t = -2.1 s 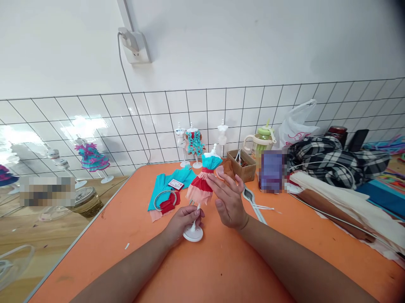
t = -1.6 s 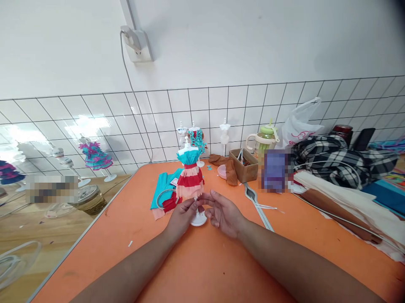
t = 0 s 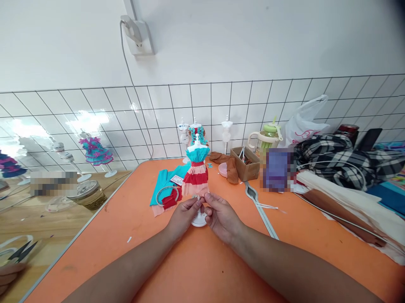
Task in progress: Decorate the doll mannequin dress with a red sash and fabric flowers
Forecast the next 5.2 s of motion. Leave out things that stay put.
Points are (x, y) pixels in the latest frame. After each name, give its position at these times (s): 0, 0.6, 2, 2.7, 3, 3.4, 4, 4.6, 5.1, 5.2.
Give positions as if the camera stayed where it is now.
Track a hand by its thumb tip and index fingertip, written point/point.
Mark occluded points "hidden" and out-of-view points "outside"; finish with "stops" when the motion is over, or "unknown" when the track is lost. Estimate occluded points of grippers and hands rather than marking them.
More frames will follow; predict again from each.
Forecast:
doll mannequin in teal, red and pink dress: (197, 178) (202, 178) (190, 173) (203, 187) (204, 186) (203, 185) (202, 180) (207, 182) stops
left hand: (202, 201)/(205, 210) (204, 204)/(204, 213) (197, 198)/(201, 204) (210, 212)/(212, 220) (212, 215)/(213, 219) (211, 214)/(214, 219) (201, 205)/(203, 209) (200, 205)/(205, 212) (199, 198)/(203, 203) (202, 193)/(205, 199)
right hand: (206, 194)/(205, 197) (212, 189)/(211, 193) (218, 187)/(213, 186) (208, 199)/(217, 191) (213, 196)/(215, 193) (215, 196)/(215, 196) (218, 192)/(218, 191) (223, 198)/(218, 187) (199, 199)/(200, 197) (201, 192)/(200, 192)

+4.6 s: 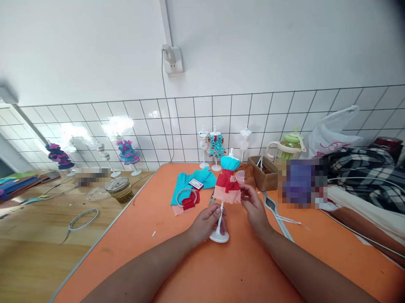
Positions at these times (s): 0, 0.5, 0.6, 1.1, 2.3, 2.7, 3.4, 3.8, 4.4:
doll mannequin in teal, red and pink dress: (227, 187) (226, 181) (226, 179) (233, 165) (218, 163) (218, 163) (220, 164) (221, 164) (228, 166)
left hand: (221, 208)/(224, 216) (219, 202)/(222, 208) (222, 198)/(224, 203) (209, 197)/(213, 189) (218, 152)/(200, 143) (216, 152)/(205, 147) (218, 154)/(211, 149) (222, 155)/(216, 150) (195, 204)/(199, 200)
right hand: (243, 204)/(238, 193) (219, 203)/(219, 201) (220, 196)/(219, 196) (228, 178)/(227, 182) (218, 187)/(214, 188) (218, 189)/(212, 189) (217, 191)/(211, 192) (217, 190)/(212, 191) (226, 183)/(225, 186)

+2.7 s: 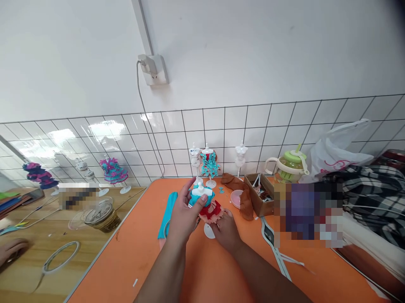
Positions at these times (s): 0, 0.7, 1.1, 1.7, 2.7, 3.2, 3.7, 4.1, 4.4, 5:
doll mannequin in teal, red and pink dress: (208, 207) (210, 211) (210, 211) (222, 196) stops
thin white tape roll: hidden hidden hidden (176, 229) (160, 221) (180, 228) (175, 221) (170, 218) (167, 220) (164, 216)
long red fabric strip: hidden hidden hidden hidden hidden hidden hidden hidden (161, 244) (159, 252)
left hand: (205, 194)/(194, 179) (206, 199)/(201, 185) (212, 202)/(207, 185) (185, 242)/(190, 234) (155, 228)/(162, 225) (181, 242)/(187, 238) (172, 232)/(174, 231) (166, 230)/(167, 226) (156, 226)/(160, 231) (157, 220)/(161, 220)
right hand: (212, 221)/(206, 219) (210, 224)/(204, 225) (211, 224)/(205, 224) (221, 211)/(220, 213) (223, 267)/(210, 263) (221, 265)/(208, 263) (219, 264)/(208, 262) (219, 265)/(208, 263) (203, 261)/(195, 253) (189, 236)/(183, 230)

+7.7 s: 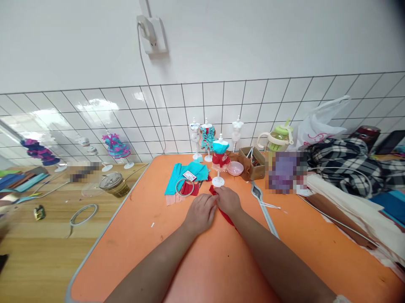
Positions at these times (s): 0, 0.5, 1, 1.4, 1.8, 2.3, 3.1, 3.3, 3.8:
long red fabric strip: (223, 211) (218, 220) (215, 223) (209, 223) stops
small black thread snips: hidden hidden hidden hidden (199, 184) (201, 190) (207, 192) stops
left hand: (215, 207)/(219, 197) (209, 205)/(212, 197) (212, 209)/(208, 206) (209, 215)/(202, 198) (207, 211)/(201, 196) (207, 209)/(201, 194) (204, 202)/(208, 202) (203, 202)/(207, 201) (207, 205)/(210, 204)
right hand: (218, 194)/(216, 194) (218, 216)/(210, 201) (206, 193)/(199, 188) (198, 187)/(197, 188) (200, 182)/(199, 184) (203, 186)/(202, 188) unknown

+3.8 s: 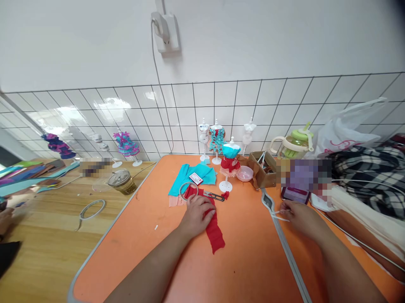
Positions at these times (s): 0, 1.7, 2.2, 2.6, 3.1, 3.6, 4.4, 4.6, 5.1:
short white tape strip: (279, 213) (219, 210) (233, 205) (230, 204) (234, 207) (233, 208) (234, 210) (232, 213) (232, 215)
left hand: (213, 211)/(216, 211) (219, 212)/(222, 204) (226, 210)/(233, 197) (223, 210)/(231, 198) (231, 213)/(236, 206) (233, 213)/(237, 214) (232, 215)/(237, 217) (231, 214)/(234, 217) (231, 216)/(235, 221)

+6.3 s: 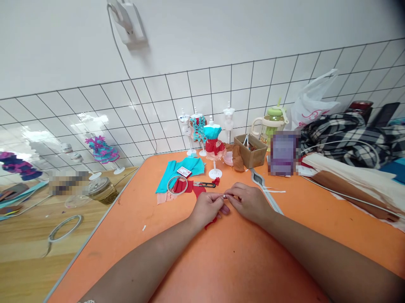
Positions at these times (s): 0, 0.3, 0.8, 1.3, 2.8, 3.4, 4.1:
short white tape strip: (224, 196) (223, 193) (224, 195) (224, 194) (228, 187) (247, 146) (249, 146)
left hand: (225, 198)/(231, 201) (224, 194)/(229, 199) (225, 196)/(229, 200) (225, 195)/(231, 200) (216, 188)/(219, 190) (211, 185)/(213, 189) (198, 197)/(200, 200)
right hand: (229, 195)/(225, 196) (230, 194)/(224, 191) (229, 195)/(224, 196) (230, 194)/(225, 193) (235, 188)/(236, 190) (250, 147)/(252, 149) (259, 151)/(252, 150)

